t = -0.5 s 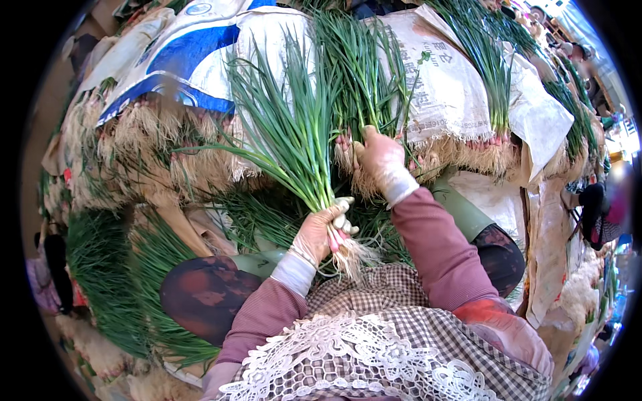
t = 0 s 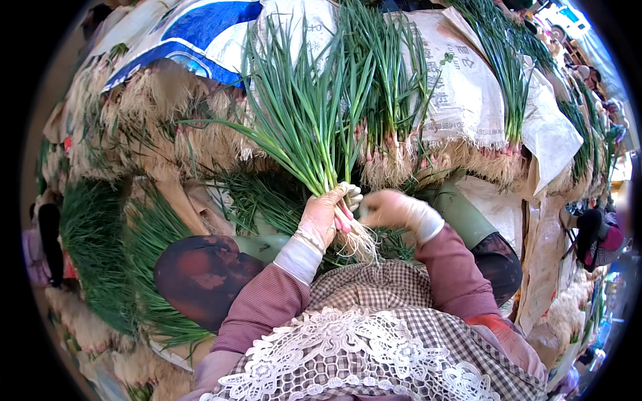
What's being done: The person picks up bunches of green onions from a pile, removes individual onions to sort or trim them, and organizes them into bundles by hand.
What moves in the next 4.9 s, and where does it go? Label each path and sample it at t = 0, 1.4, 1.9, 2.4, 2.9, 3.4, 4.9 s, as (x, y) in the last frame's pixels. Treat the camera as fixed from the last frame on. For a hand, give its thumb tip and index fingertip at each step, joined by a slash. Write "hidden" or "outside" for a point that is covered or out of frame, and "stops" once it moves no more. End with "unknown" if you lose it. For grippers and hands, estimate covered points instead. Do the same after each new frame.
bunch of green onions: (313, 150) (321, 157) (331, 157) (324, 160) (331, 159) (300, 143) (318, 144)
single green onion: hidden hidden (392, 110) (358, 143) hidden hidden hidden
left hand: (343, 184)/(353, 188) (348, 194)/(354, 200) (359, 198)/(366, 204) (350, 197)/(355, 202) (347, 190)/(353, 190) (334, 174)/(342, 178) (344, 189)/(353, 189)
right hand: (360, 212)/(363, 208) (349, 184)/(349, 184) (391, 138)/(399, 137) (355, 178)/(363, 184) (369, 196)/(376, 192) (380, 163)/(377, 165) (374, 149)/(378, 148)

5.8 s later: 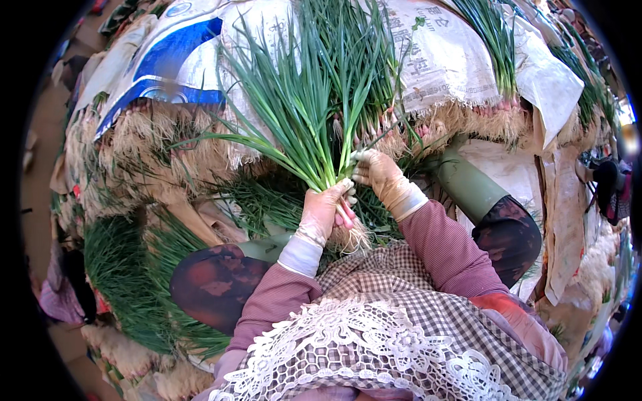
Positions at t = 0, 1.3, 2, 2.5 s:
bunch of green onions: (311, 150) (286, 142) (298, 147) (312, 150)
single green onion: hidden (396, 79) (342, 122) hidden
left hand: (346, 183)/(349, 187) (323, 173)/(335, 161) (336, 179)/(344, 177) (340, 188)/(358, 175)
right hand: (355, 150)/(351, 156) (388, 126)/(397, 129) (349, 153)/(351, 167) (381, 122)/(390, 121)

